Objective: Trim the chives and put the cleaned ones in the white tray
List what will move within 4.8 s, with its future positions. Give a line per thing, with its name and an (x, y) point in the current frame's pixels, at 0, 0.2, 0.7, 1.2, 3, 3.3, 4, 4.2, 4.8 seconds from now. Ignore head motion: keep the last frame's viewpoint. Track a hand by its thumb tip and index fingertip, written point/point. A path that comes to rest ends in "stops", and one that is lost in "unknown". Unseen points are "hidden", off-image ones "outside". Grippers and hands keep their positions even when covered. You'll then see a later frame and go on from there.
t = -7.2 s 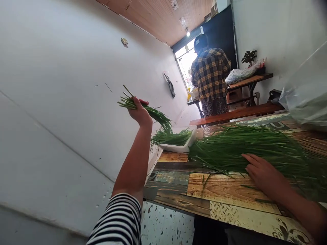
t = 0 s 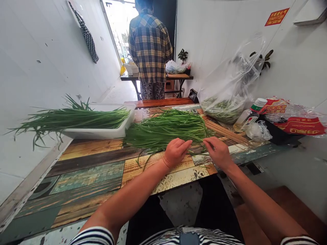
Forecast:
small bunch of green chives: (188, 139) (189, 147) (183, 147) (181, 144) (185, 149) (186, 149) (183, 148) (184, 148) (180, 147)
left hand: (190, 148)/(191, 143) (193, 152)/(197, 148) (194, 152)/(193, 145) (191, 149)/(192, 146) (193, 150)/(191, 153) (192, 150)/(190, 152) (189, 148)/(188, 152) (189, 148)/(188, 151) (187, 149)/(191, 145)
right hand: (205, 144)/(201, 142) (202, 155)/(197, 151) (204, 153)/(202, 151) (203, 151)/(204, 149) unknown

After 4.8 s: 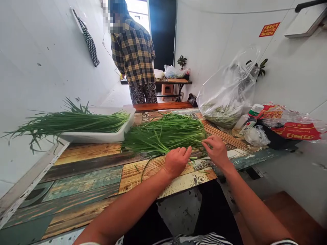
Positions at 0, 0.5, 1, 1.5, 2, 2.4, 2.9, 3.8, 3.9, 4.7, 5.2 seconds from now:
left hand: (186, 153)/(190, 149) (191, 158)/(197, 154) (191, 156)/(192, 155) (190, 155)/(192, 153) (189, 153)/(193, 151) (189, 153)/(194, 152) (192, 157)/(195, 151) (189, 153)/(193, 151) stops
right hand: (202, 143)/(201, 144) (201, 156)/(198, 158) (204, 156)/(203, 157) (200, 154)/(198, 159) (206, 146)/(203, 144) (205, 154)/(201, 151) (198, 154)/(196, 152) (198, 153)/(194, 152) (198, 152)/(195, 153) (199, 146)/(198, 151) (199, 150)/(198, 146)

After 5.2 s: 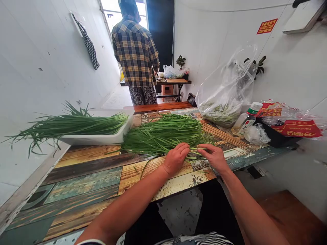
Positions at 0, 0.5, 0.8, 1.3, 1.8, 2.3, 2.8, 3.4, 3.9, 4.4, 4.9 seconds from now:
left hand: (187, 153)/(191, 151) (187, 153)/(191, 152) (186, 152)/(191, 151) (183, 153)/(190, 151) (183, 149)/(186, 147) (183, 151)/(187, 148) (186, 155)/(191, 152) (189, 154)/(193, 154) (189, 154)/(192, 152) (189, 152)/(190, 153) (192, 155)/(194, 152)
right hand: (198, 150)/(197, 146) (195, 149)/(195, 150) (199, 148)/(199, 149) (204, 144)/(206, 149) (206, 145)/(208, 149) (201, 148)/(195, 149) (194, 146)/(201, 156) (205, 143)/(214, 152) (198, 144)/(204, 155) (206, 139)/(205, 140) (204, 159)/(204, 160)

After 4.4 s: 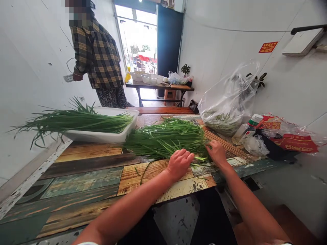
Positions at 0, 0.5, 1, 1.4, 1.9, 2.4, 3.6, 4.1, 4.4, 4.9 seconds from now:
left hand: (191, 157)/(191, 158) (194, 161)/(196, 158) (191, 159)/(193, 159) (191, 160)/(193, 160) (191, 160)/(192, 161) (191, 160)/(191, 161) (192, 160)/(192, 161) (192, 160)/(193, 160) (191, 158)/(194, 153) (193, 162)/(198, 159)
right hand: (207, 145)/(206, 146) (206, 165)/(205, 167) (209, 157)/(208, 160) (210, 152)/(209, 157) (213, 153)/(211, 154) (209, 147)/(212, 154) (197, 110)/(196, 114) (201, 134)/(201, 135) (203, 144)/(203, 146) (206, 166)/(208, 170)

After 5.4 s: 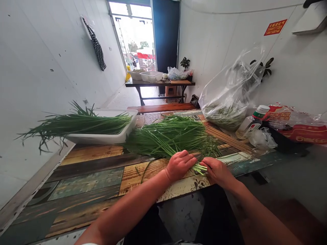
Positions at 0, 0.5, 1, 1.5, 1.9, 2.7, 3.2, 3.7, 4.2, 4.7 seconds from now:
left hand: (195, 163)/(195, 162) (193, 157)/(195, 155) (192, 156)/(194, 153) (194, 162)/(198, 157) (196, 165)/(197, 162) (196, 164)/(194, 157) (189, 157)/(193, 153) (191, 157)/(192, 148) (191, 159)/(195, 156) (191, 159)/(194, 156)
right hand: (201, 163)/(205, 170) (210, 142)/(207, 141) (206, 145)/(206, 145) (204, 163)/(204, 163) (201, 164)/(205, 172) (209, 137)/(206, 137) (207, 138)/(207, 140) (207, 148)/(205, 150) (206, 165)/(203, 159) (214, 153)/(213, 155)

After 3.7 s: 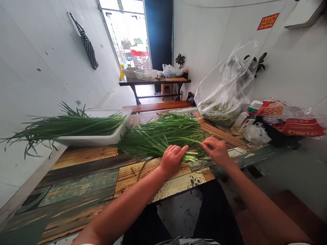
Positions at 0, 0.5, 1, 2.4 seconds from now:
left hand: (186, 154)/(188, 146) (187, 157)/(191, 154) stops
right hand: (202, 145)/(201, 148) (202, 162)/(199, 156) (209, 150)/(209, 152) (201, 154)/(206, 162)

